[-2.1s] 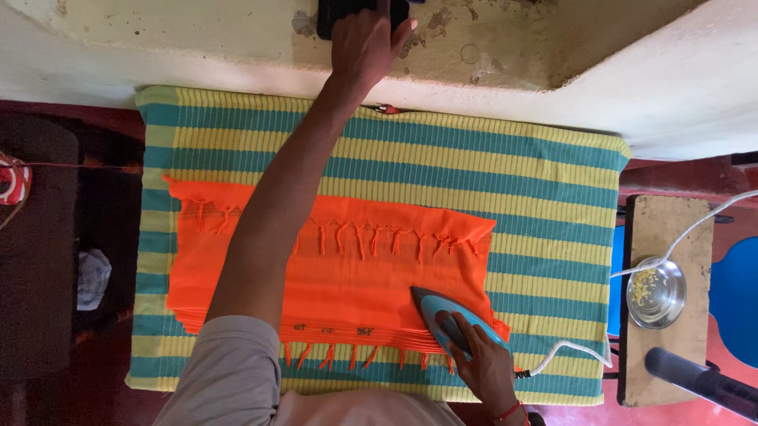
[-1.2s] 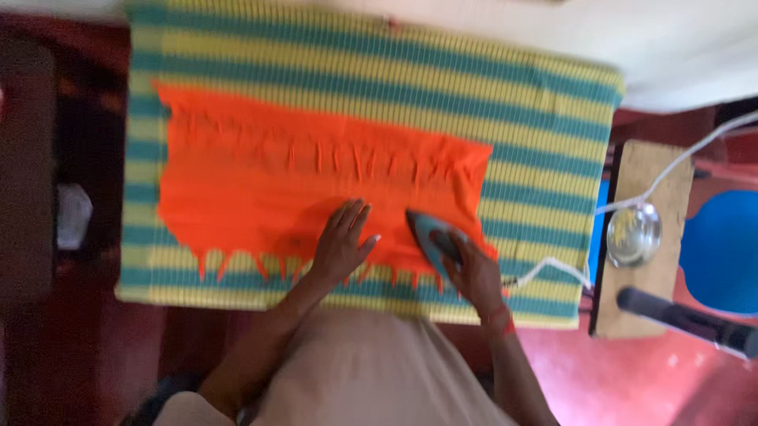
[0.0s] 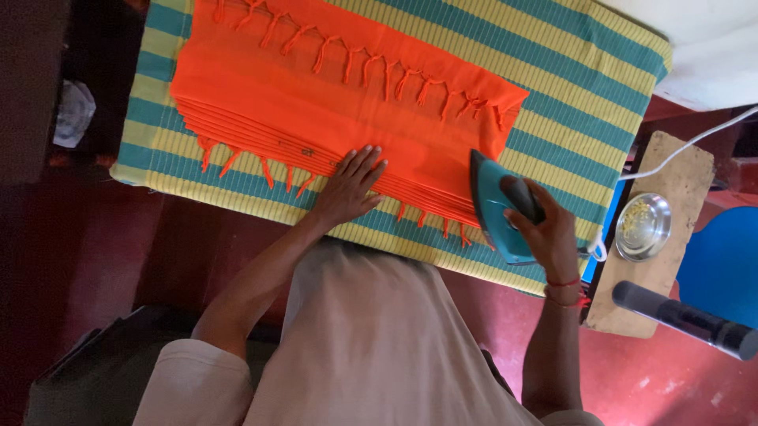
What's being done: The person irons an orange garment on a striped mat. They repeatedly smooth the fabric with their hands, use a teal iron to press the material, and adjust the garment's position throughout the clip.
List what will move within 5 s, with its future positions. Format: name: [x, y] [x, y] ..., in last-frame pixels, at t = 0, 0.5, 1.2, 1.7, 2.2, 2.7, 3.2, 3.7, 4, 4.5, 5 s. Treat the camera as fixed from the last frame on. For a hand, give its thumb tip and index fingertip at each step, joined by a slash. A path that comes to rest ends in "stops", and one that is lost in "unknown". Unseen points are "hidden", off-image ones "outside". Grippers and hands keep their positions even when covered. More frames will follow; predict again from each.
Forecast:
teal iron: [503, 209] [448, 195] [423, 179] [401, 162] [370, 148] [340, 138] [310, 128] [276, 117] [263, 114] [252, 113] [235, 105]
left hand: [383, 198]/[382, 160] [382, 201]/[375, 160] [338, 160]/[322, 136] [298, 127]/[286, 103] [285, 123]/[273, 98] [261, 105]/[253, 83] [252, 106]/[244, 82] [225, 99]/[213, 75] [207, 78]/[193, 63] [203, 77]/[200, 69] [174, 70]/[179, 67]
right hand: [507, 214]/[525, 182] [447, 197]/[453, 165] [425, 188]/[425, 150] [409, 171]/[407, 136] [378, 158]/[374, 122] [347, 148]/[339, 111] [317, 141]/[308, 102] [287, 127]/[276, 90] [268, 121]/[261, 85] [258, 120]/[244, 83] [240, 110]/[228, 73]

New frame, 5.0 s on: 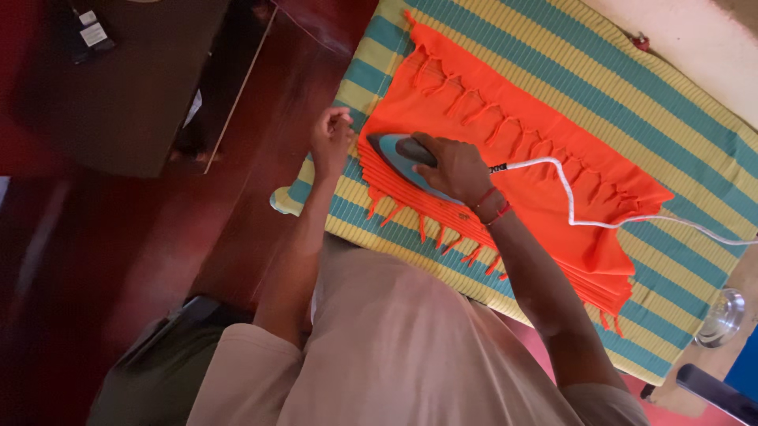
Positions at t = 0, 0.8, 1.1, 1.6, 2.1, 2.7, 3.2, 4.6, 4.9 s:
teal iron: [412, 163] [407, 151] [405, 150] [402, 155] [388, 151] [412, 147] [453, 168] outside outside
left hand: [347, 115]/[349, 112] [326, 107]/[338, 109] [324, 105]/[337, 109] [318, 103]/[333, 108] [292, 101]/[319, 105] [316, 102]/[339, 106] [385, 121]/[371, 107] [589, 267]/[603, 256] [586, 323]/[622, 298]
right hand: [416, 169]/[415, 135] [408, 156]/[417, 124] [410, 151]/[419, 118] [400, 163]/[402, 129] [390, 163]/[389, 127] [412, 151]/[420, 120] [453, 173]/[466, 143] outside outside

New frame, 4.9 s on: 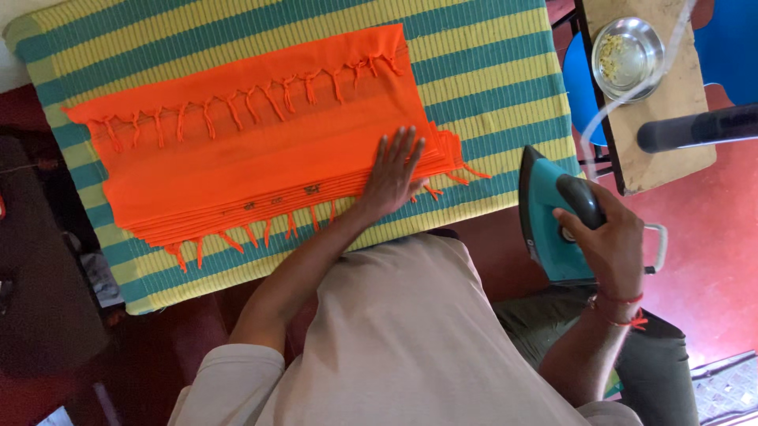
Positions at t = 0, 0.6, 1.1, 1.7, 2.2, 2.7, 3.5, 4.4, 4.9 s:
teal iron: [564, 217] [427, 169] [359, 155] [422, 151] [420, 157] [384, 173] [331, 181] [304, 181] [277, 187]
left hand: [427, 181]/[422, 137] [348, 188]/[309, 148] [327, 196]/[300, 164] [333, 196]/[301, 162] [324, 198]/[289, 166] [253, 207]/[217, 189] [219, 202]/[192, 191] [197, 211]/[173, 199] [202, 213]/[182, 200]
right hand: [557, 211]/[579, 183] [425, 176]/[438, 133] [358, 159]/[367, 124] [418, 141]/[432, 109] [413, 147]/[421, 116] [383, 176]/[380, 139] [336, 181]/[317, 154] [308, 183]/[289, 156] [279, 187]/[258, 162]

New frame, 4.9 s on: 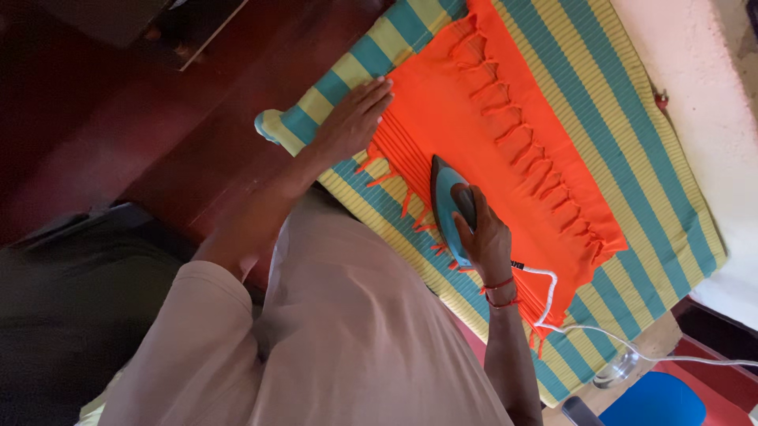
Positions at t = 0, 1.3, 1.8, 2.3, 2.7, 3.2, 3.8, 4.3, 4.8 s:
teal iron: [454, 211] [397, 157] [420, 124] [482, 164] [505, 202] [532, 248] [567, 322] [584, 377] [590, 408]
left hand: [380, 118]/[388, 92] [352, 102]/[347, 65] [381, 95]/[382, 55] [406, 96]/[411, 79] [400, 91]/[411, 75] [400, 84]/[409, 73] [402, 84]/[404, 69] [397, 82]/[414, 73] [505, 204]/[520, 182]
right hand: [455, 213]/[473, 186] [403, 164]/[421, 133] [401, 139]/[423, 106] [438, 164]/[470, 138] [466, 194]/[501, 174] [485, 235]/[522, 223] [517, 295]/[549, 292] [538, 343]/[568, 344] [556, 373]/[575, 371]

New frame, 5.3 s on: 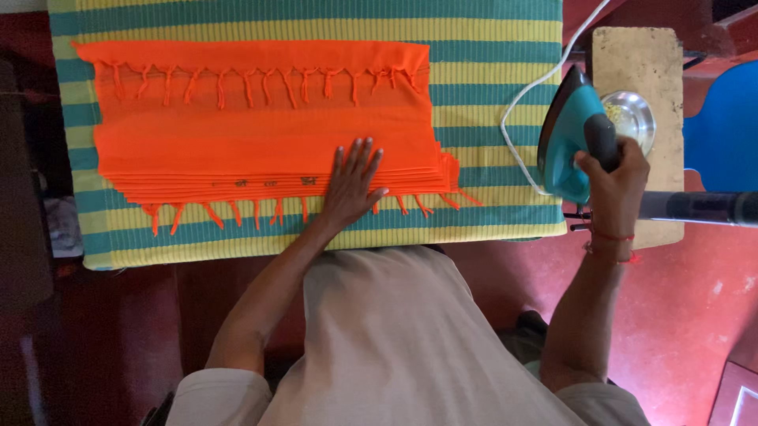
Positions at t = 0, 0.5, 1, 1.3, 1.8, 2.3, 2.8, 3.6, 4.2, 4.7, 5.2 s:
teal iron: [574, 136] [541, 60] [516, 51] [514, 65] [513, 73] stops
orange fringed garment: [267, 124] [267, 124] [267, 124] [267, 124] [267, 124] [267, 124] [267, 124] [303, 129] [281, 155] [273, 162] [273, 162]
left hand: [388, 190]/[378, 148] [382, 191]/[373, 150] [376, 193]/[365, 152] [377, 200]/[366, 159] [358, 194]/[348, 156] [261, 172]/[242, 138] [264, 187]/[244, 148] [181, 66]/[203, 77] [173, 82]/[195, 87] [183, 84]/[208, 100] [260, 95]/[269, 91]
right hand: [581, 158]/[601, 148] [533, 84]/[556, 61] [517, 66]/[537, 55] [514, 103]/[553, 80] [376, 166]/[391, 143] [377, 174]/[401, 148] [378, 176]/[401, 150] [430, 67]/[437, 78] [421, 47]/[417, 53] [362, 116]/[357, 113] [372, 97]/[372, 88]

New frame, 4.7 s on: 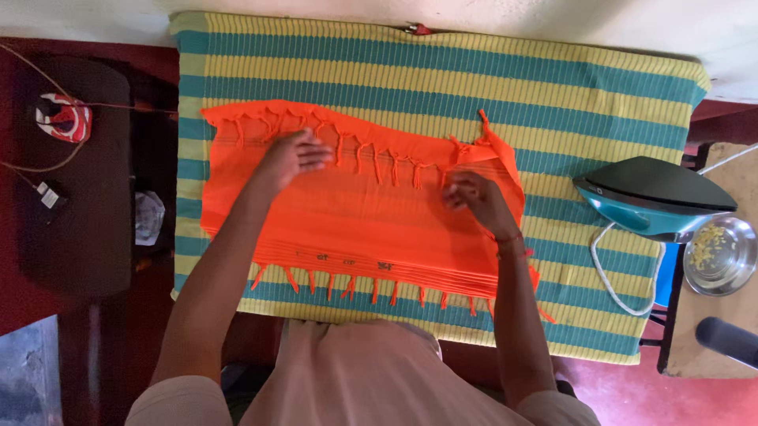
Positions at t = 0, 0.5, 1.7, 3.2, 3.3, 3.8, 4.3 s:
orange fringed garment: [361, 207] [361, 207] [375, 187] [378, 204] [377, 199] [375, 200] [366, 209]
left hand: [304, 128]/[317, 141] [368, 148]/[372, 141] [221, 152]/[217, 149] [218, 136]/[230, 133] [222, 141]/[233, 134] [223, 147]/[222, 157] [209, 161]/[217, 161]
right hand: [459, 186]/[454, 182] [474, 172]/[475, 163] [530, 206]/[528, 205] [559, 176]/[548, 172] [559, 177]/[548, 176] [555, 189]/[550, 195] [549, 204]/[543, 206]

